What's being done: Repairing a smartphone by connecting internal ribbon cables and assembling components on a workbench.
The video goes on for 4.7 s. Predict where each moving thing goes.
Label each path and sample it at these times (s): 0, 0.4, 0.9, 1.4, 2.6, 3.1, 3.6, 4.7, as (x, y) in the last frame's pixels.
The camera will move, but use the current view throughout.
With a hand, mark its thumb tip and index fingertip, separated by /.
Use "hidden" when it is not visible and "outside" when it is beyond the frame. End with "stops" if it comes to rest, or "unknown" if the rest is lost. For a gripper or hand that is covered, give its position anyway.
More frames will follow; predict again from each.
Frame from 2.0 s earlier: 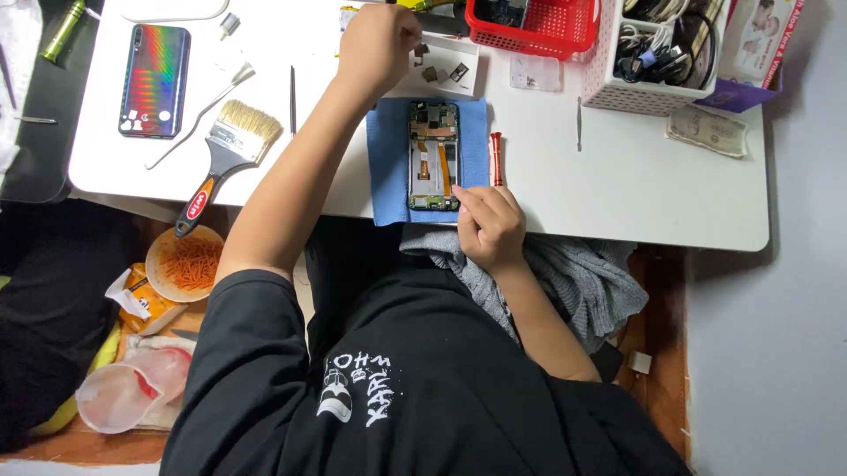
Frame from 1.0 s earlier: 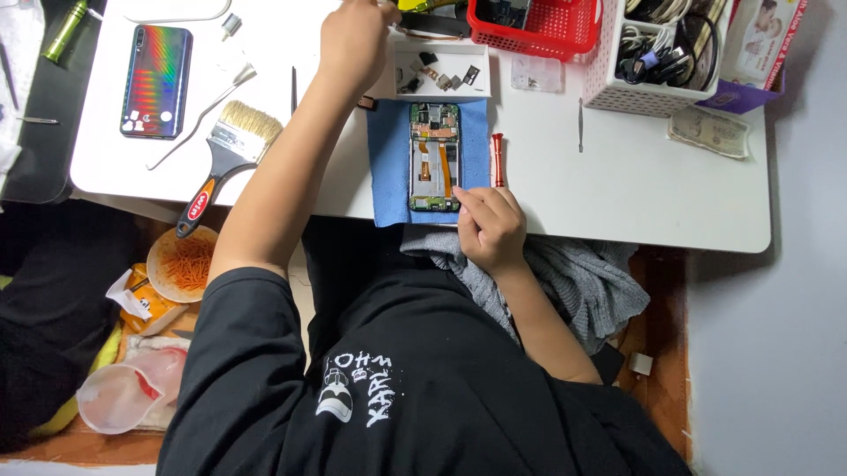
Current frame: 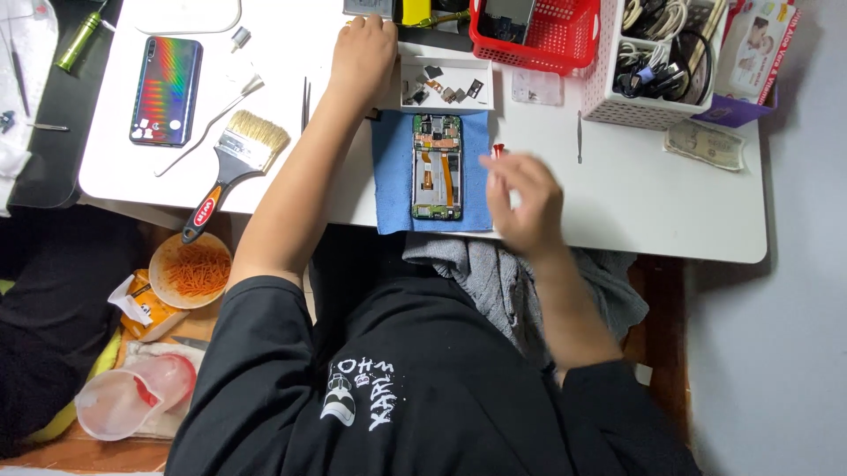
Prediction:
orange ribbon cable: hidden (393, 41) (438, 167) (441, 171) stops
left hand: (382, 53)/(386, 36) (381, 49)/(372, 44) (426, 194)/(425, 187) (430, 203)/(432, 195) (437, 212)/(449, 210) (434, 212)/(447, 210) (432, 212)/(443, 212) (430, 213)/(441, 214)
right hand: (495, 175)/(480, 162) (468, 104)/(485, 80) (449, 130)/(445, 132) (448, 137)/(446, 131) (440, 133)/(448, 136) (440, 141)/(448, 137) (436, 141)/(451, 137) (438, 143)/(447, 129)

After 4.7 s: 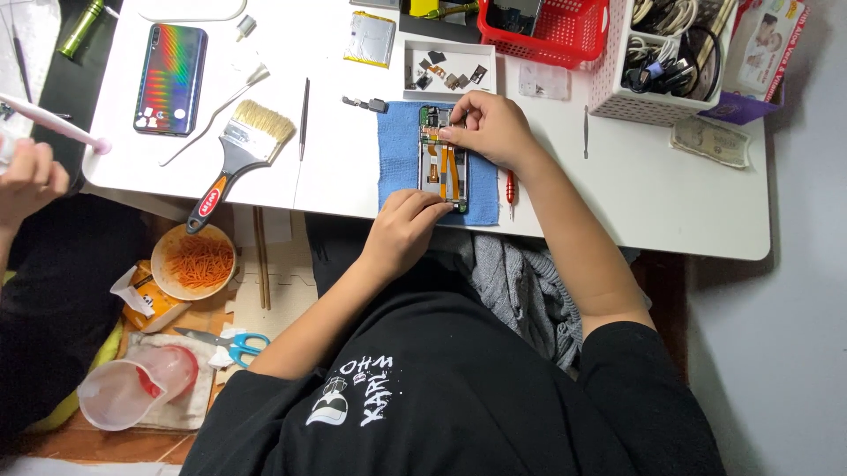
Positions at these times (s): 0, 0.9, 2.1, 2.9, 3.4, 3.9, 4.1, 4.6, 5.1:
left hand: (436, 208)/(447, 208) (434, 207)/(447, 209) (434, 209)/(447, 209) (435, 209)/(447, 209) (439, 210)/(449, 211) (443, 214)/(443, 206) (452, 216)/(442, 185) (452, 223)/(441, 189) (451, 221)/(452, 177)
right hand: (444, 138)/(454, 123) (443, 142)/(454, 125) (443, 141)/(446, 126) (445, 143)/(451, 127) (442, 140)/(459, 125) (444, 137)/(468, 128) (444, 137)/(467, 131) stops

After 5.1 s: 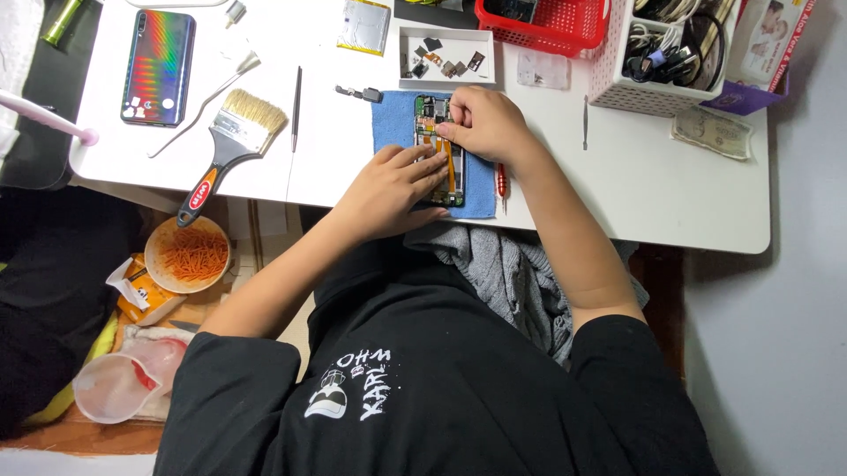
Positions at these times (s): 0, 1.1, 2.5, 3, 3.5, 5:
orange ribbon cable: (441, 148) (440, 159) stops
small black speaker module: (361, 93) (361, 93) (368, 105) (393, 106) (418, 129) (438, 195)
left hand: (447, 213)/(447, 168) (441, 200)/(437, 196) (344, 101)/(341, 101) (389, 120)/(393, 107) (422, 133)/(419, 117) (421, 201)/(426, 198)
right hand: (440, 129)/(462, 124) (440, 128)/(463, 123) (444, 120)/(467, 119) (436, 108)/(439, 112) (421, 138)/(422, 143) (459, 190)/(457, 185)

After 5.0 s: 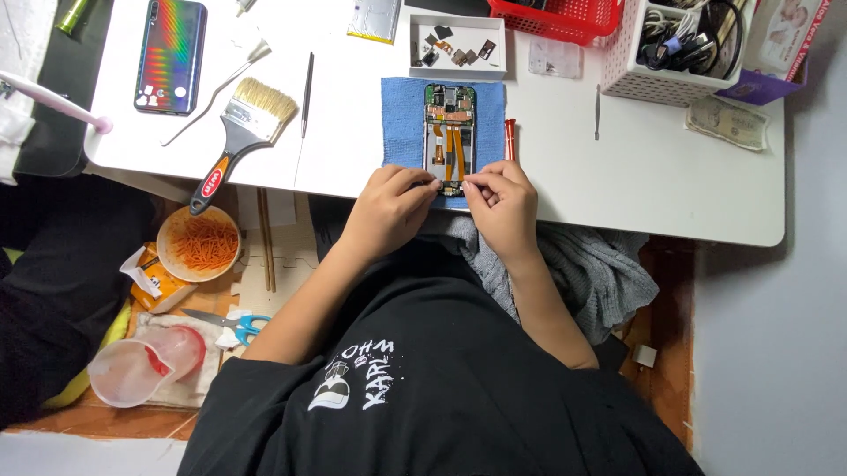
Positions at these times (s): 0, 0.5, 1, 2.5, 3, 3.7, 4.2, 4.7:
red precision screwdriver: (510, 141) (510, 141) (510, 141) (573, 41) (509, 73) (544, 41) (626, 14) (585, 42)
right hand: (469, 182)/(466, 177) (467, 181)/(466, 176) (466, 193)/(461, 180) (553, 65)/(571, 71) (572, 74)/(545, 85) (551, 52)/(561, 51) (612, 24)/(589, 28) (566, 38)/(561, 52)

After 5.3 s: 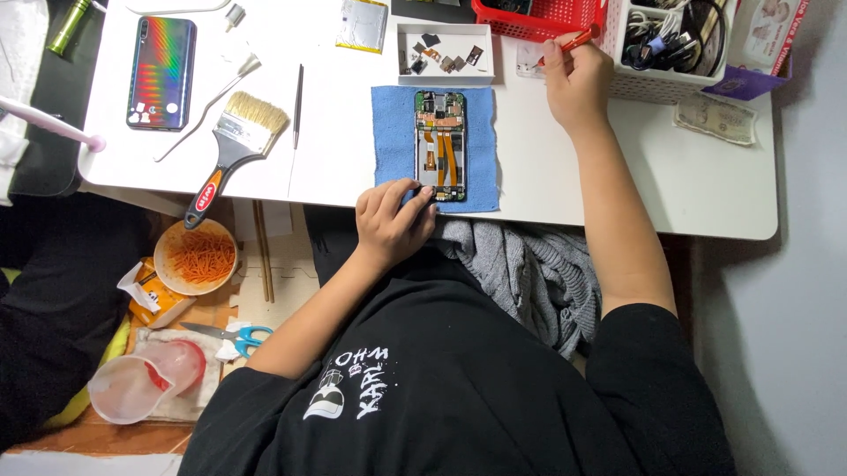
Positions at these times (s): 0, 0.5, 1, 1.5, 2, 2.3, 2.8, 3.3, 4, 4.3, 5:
red precision screwdriver: (569, 46) (566, 53) (493, 150) (491, 155) (491, 154) (490, 154) (491, 155) (485, 160) (454, 162) stops
right hand: (550, 40)/(548, 55) (547, 49)/(540, 68) (478, 147)/(470, 163) (475, 150)/(469, 165) (472, 150)/(468, 164) (473, 149)/(469, 164) (473, 151)/(468, 165) (464, 157)/(462, 168) (452, 168)/(447, 137) (445, 174)/(446, 156) (446, 168)/(455, 153)

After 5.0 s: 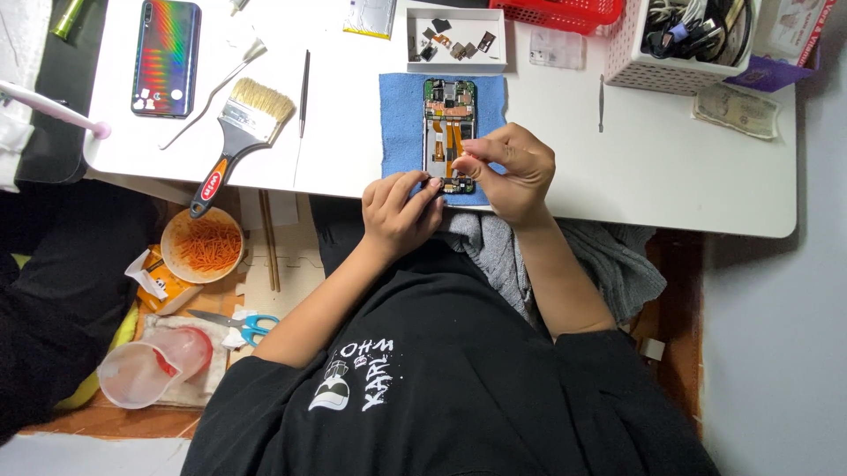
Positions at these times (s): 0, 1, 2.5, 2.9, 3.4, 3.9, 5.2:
red precision screwdriver: (462, 160) (453, 156) (474, 150) (472, 143) (468, 155) (459, 152) (464, 158)
right hand: (455, 160)/(465, 145) (446, 156)/(438, 140) (435, 163)/(447, 159) (465, 148)/(437, 127) (443, 171)/(452, 163) (441, 167)/(463, 111) (452, 162)/(457, 147)

